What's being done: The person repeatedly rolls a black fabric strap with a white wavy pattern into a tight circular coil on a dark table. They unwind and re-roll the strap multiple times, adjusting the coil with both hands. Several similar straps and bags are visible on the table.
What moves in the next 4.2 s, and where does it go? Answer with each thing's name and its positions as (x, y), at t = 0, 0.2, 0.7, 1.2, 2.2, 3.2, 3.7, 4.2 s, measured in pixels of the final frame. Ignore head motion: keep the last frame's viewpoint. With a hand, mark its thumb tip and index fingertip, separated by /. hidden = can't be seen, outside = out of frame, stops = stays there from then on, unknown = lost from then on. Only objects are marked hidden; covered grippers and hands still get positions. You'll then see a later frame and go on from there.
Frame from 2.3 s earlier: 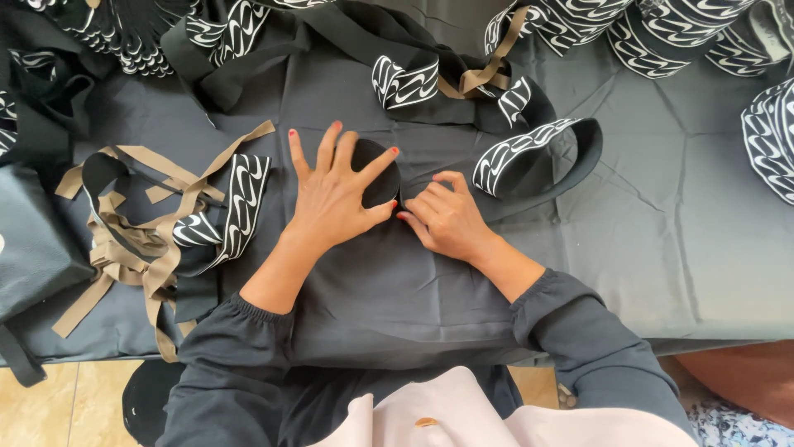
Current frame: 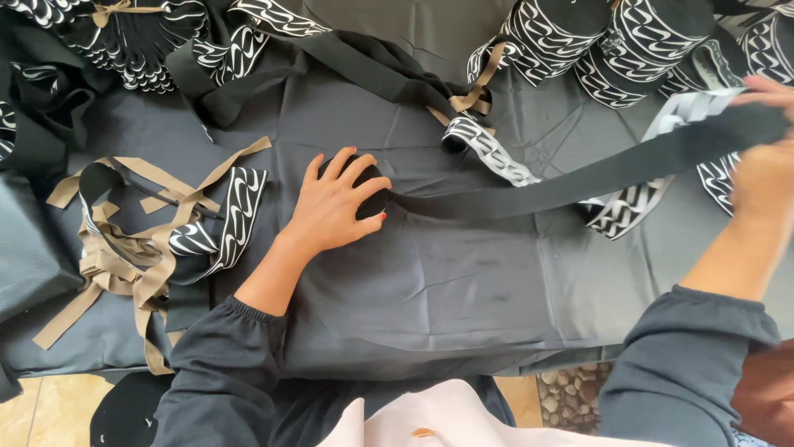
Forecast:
coiled black strap with white wavy pattern: (355, 191) (356, 191) (355, 190) (353, 191) (361, 203) (365, 188) (361, 213) (358, 192)
left hand: (381, 216)/(386, 184) (381, 214)/(385, 186) (380, 215)/(385, 183) (378, 212)/(384, 176) (350, 241)/(364, 170) (371, 222)/(343, 156) (342, 254)/(347, 172) (355, 217)/(349, 150)
right hand: (739, 140)/(713, 108) (624, 133)/(604, 107) (473, 155)/(470, 133) (402, 228)/(403, 221) (385, 227)/(401, 212) (384, 225)/(396, 218) (383, 244)/(400, 205) (384, 229)/(391, 206)

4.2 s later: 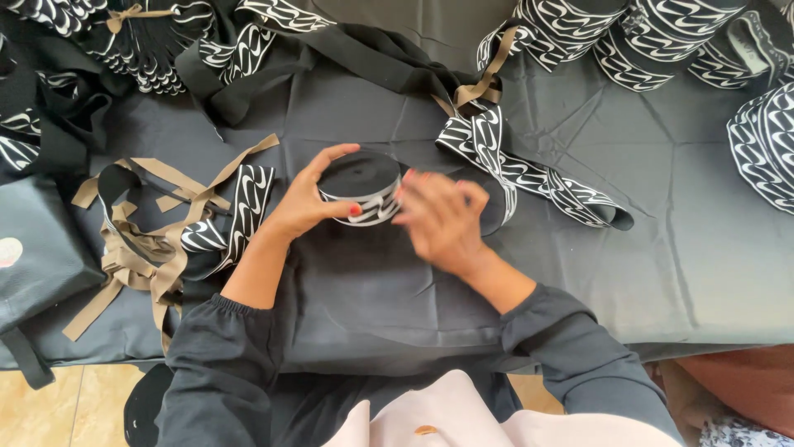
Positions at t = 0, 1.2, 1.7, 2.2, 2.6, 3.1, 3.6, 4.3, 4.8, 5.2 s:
coiled black strap with white wavy pattern: (361, 187) (359, 213) (359, 209) (371, 188) (407, 207) (413, 188) (380, 204) (376, 205) (384, 223) (384, 219)
left hand: (359, 212)/(353, 145) (355, 247)/(362, 172) (356, 248)/(363, 174) (373, 216)/(385, 192) (400, 231)/(416, 233) (371, 252)/(346, 144) (372, 233)/(344, 136) (366, 246)/(374, 163) (363, 263)/(387, 181) (362, 260)/(371, 163)
right hand: (387, 224)/(394, 200) (429, 177)/(441, 146) (452, 180)/(457, 163) (446, 168)/(452, 146) (418, 227)/(423, 184) (416, 208)/(430, 178) (393, 255)/(395, 214) (425, 205)/(419, 180) (423, 189)/(428, 185) (423, 194)/(410, 187)

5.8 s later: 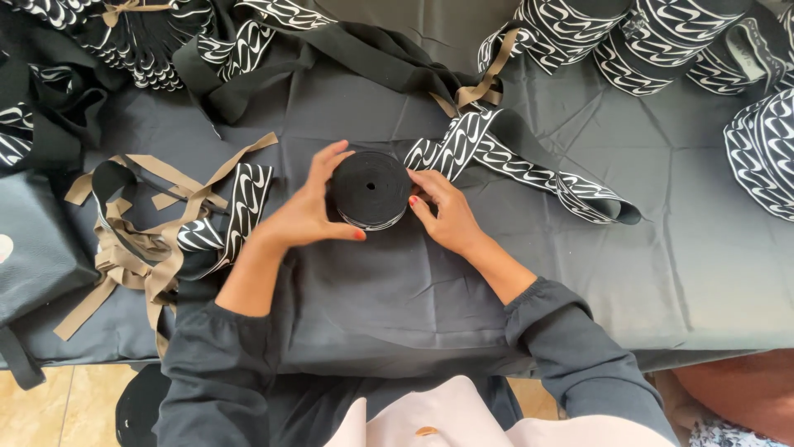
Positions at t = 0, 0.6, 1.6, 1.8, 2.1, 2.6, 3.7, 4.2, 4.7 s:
coiled black strap with white wavy pattern: (371, 191) (365, 205) (351, 210) stops
left hand: (363, 240)/(346, 141) (368, 268)/(372, 164) (384, 231)/(376, 164) (385, 230)/(375, 164) (387, 227)/(373, 164) (386, 229)/(374, 165) (389, 230)/(378, 174) (389, 230)/(377, 170) (390, 228)/(377, 168)
right hand: (412, 199)/(407, 172) (398, 219)/(394, 181) (512, 136)/(523, 125) (591, 114)/(589, 128) (624, 147)/(625, 137) (457, 170)/(474, 132) (515, 175)/(525, 163) (554, 80)/(568, 63) (775, 14)/outside

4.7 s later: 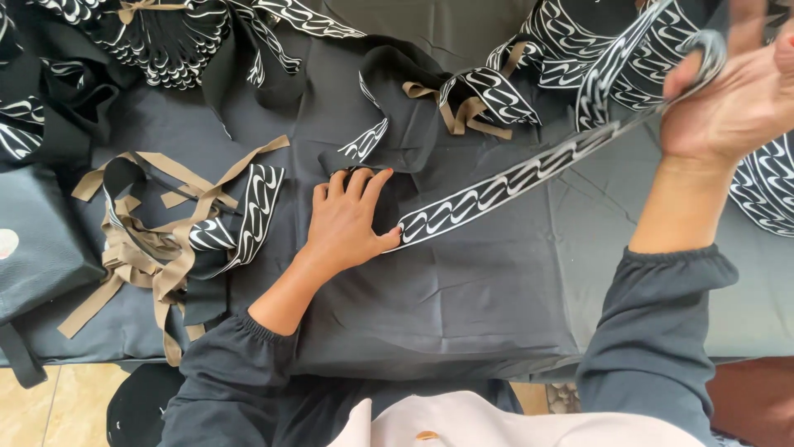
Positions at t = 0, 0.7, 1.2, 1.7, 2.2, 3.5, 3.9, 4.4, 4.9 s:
coiled black strap with white wavy pattern: (362, 212) (362, 209) (369, 216) (374, 219) (379, 225) (382, 218) (382, 217) (383, 216) (387, 205)
left hand: (397, 230)/(386, 171) (396, 227)/(385, 170) (393, 246)/(397, 182) (394, 255)/(407, 194) (377, 225)/(383, 157) (369, 257)/(372, 167) (367, 253)/(373, 167) (355, 234)/(347, 152) (373, 261)/(367, 158)
right hand: (774, 39)/outside (578, 139)/(591, 127) (414, 234)/(417, 223) (412, 220)/(420, 223) (410, 219)/(398, 205) (409, 233)/(419, 212) (411, 232)/(412, 193) (407, 249)/(408, 200) (405, 234)/(414, 200)

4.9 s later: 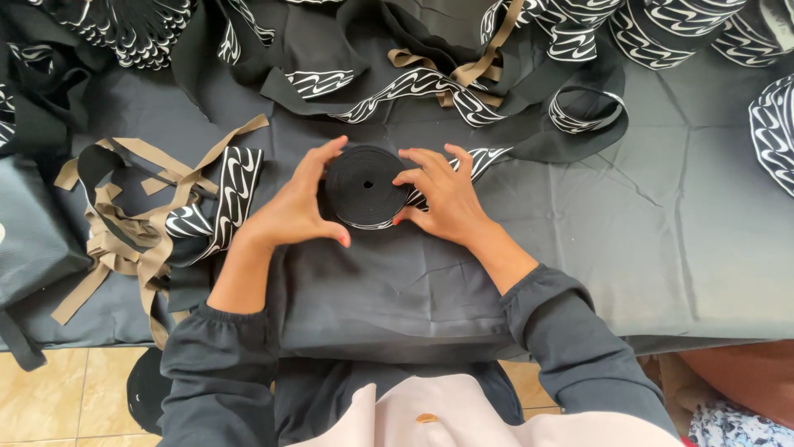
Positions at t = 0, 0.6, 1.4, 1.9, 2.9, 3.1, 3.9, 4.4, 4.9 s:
coiled black strap with white wavy pattern: (367, 187) (362, 195) (357, 197) (353, 198) (355, 202) (354, 204) (343, 205) (331, 198) (347, 181)
left hand: (352, 247)/(343, 137) (356, 240)/(363, 158) (362, 243)/(384, 170) (377, 250)/(384, 167) (381, 254)/(395, 170) (382, 264)/(395, 166) (374, 241)/(379, 182) (330, 182)/(335, 141) (308, 151)/(348, 147)
right hand: (390, 217)/(398, 181) (389, 219)/(387, 189) (391, 208)/(392, 181) (387, 209)/(380, 191) (390, 205)/(388, 192) (391, 206)/(387, 196) (386, 210)/(379, 193) (392, 267)/(404, 242) (376, 256)/(411, 181)

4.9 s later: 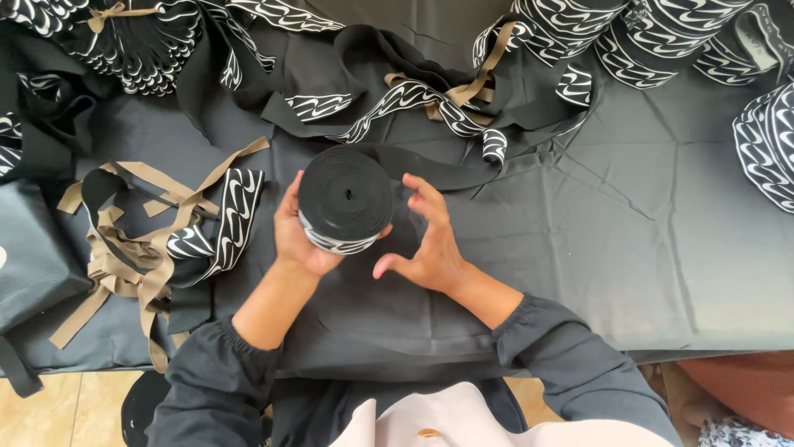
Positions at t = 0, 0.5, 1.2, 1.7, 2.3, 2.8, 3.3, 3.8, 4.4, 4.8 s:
coiled black strap with white wavy pattern: (345, 200) (390, 201) (396, 255) (398, 257) (366, 225) (206, 140) (304, 160) (350, 184) (356, 182) (369, 177)
left hand: (308, 172)/(346, 167) (357, 201)/(339, 162) (378, 306)/(401, 206) (379, 309)/(409, 219) (349, 284)/(354, 177) (199, 173)/(200, 127) (299, 171)/(262, 134) (351, 196)/(309, 151) (360, 194)/(315, 159) (348, 191)/(328, 156)
right hand: (374, 272)/(408, 199) (384, 254)/(438, 166) (434, 291)/(391, 179) (431, 290)/(397, 171) (457, 201)/(423, 146) (475, 165)/(447, 144) (432, 215)/(450, 121) (373, 236)/(388, 224) (394, 206)/(411, 209) (410, 201)/(427, 202)

